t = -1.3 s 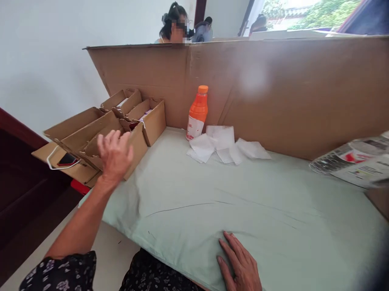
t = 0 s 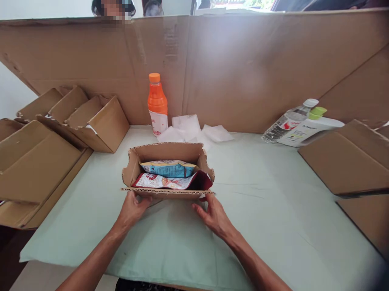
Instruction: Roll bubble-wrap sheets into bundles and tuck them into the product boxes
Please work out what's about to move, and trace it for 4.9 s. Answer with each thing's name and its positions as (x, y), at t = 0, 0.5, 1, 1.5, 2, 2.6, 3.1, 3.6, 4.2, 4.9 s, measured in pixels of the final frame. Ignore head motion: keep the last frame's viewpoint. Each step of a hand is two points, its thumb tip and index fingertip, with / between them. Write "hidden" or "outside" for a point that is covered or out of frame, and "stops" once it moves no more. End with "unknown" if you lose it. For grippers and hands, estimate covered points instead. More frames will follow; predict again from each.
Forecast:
open cardboard box with snack packets: (168, 171) (173, 158) (176, 156) stops
white bubble-wrap sheet: (217, 133) (221, 133) (229, 178) (228, 224) (227, 222) (222, 230) (216, 236) (207, 244) (235, 191) (176, 155)
left hand: (154, 192)/(147, 182) (160, 182)/(153, 175) (155, 186)/(141, 171) (203, 254)/(211, 229) (204, 235)/(207, 213) (204, 238)/(208, 219) (196, 231)/(202, 216) (202, 247)/(195, 214) (187, 218)/(187, 200) (182, 216)/(188, 206)
right hand: (196, 204)/(193, 186) (205, 149)/(203, 144) (236, 203)/(229, 203) (225, 251)/(220, 258) (223, 257)/(216, 248) (220, 256)/(214, 244) (220, 257)/(214, 240) (217, 253)/(211, 245) (246, 200)/(237, 193) (189, 152)/(187, 153)

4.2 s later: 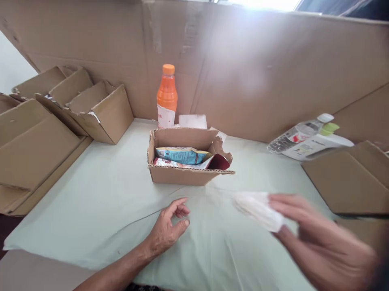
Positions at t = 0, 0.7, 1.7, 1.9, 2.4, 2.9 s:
open cardboard box with snack packets: (185, 158) (185, 158) (215, 205) (210, 209) (250, 218) (248, 211)
white bubble-wrap sheet: (258, 209) (183, 156) (217, 203) stops
left hand: (186, 223)/(188, 203) (181, 219)/(188, 209) (173, 236)/(171, 210) (160, 247)/(159, 226) (209, 279)/(210, 244) (228, 264)/(216, 221)
right hand: (260, 216)/(251, 207) (196, 154)/(193, 154) (245, 234)/(246, 220) (251, 224)/(253, 205) (273, 244)/(262, 219) (248, 264)/(265, 239)

